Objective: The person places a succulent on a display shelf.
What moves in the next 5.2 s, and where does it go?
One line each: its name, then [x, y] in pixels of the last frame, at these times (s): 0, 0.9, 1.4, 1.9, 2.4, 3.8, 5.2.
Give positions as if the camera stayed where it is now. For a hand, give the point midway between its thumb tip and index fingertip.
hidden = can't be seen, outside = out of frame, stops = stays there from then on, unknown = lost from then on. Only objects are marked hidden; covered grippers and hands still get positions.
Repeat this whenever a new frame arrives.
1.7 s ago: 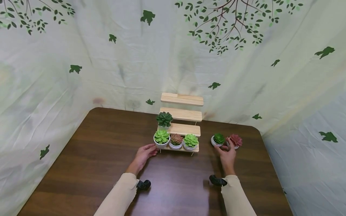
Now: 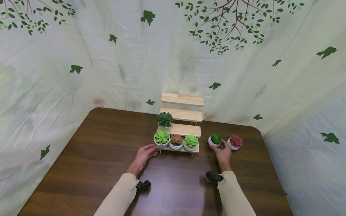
green succulent in white ribbed pot: [215, 141] [212, 128] [202, 124] [191, 122] [182, 124] [178, 125] [178, 125]
right hand: [210, 142] [207, 130] [197, 125] [186, 123] [178, 125] [175, 126] [224, 132]

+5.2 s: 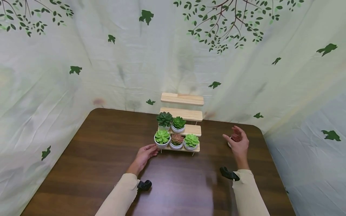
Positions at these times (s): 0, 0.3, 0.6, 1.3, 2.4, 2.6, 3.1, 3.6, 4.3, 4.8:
red succulent in white pot: [234, 140] [234, 140] [234, 140] [235, 141] [233, 142] [232, 142] [226, 138] [220, 133] [208, 127] [200, 126]
right hand: [224, 131] [233, 137] [238, 140] [231, 144] [226, 143] [225, 143] [220, 138] [214, 134] [203, 128] [195, 128]

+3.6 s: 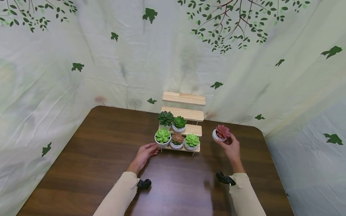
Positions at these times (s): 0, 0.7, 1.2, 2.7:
red succulent in white pot: [221, 134] [209, 127] [202, 126] [195, 126]
right hand: [214, 135] [204, 129] [196, 128] [191, 128]

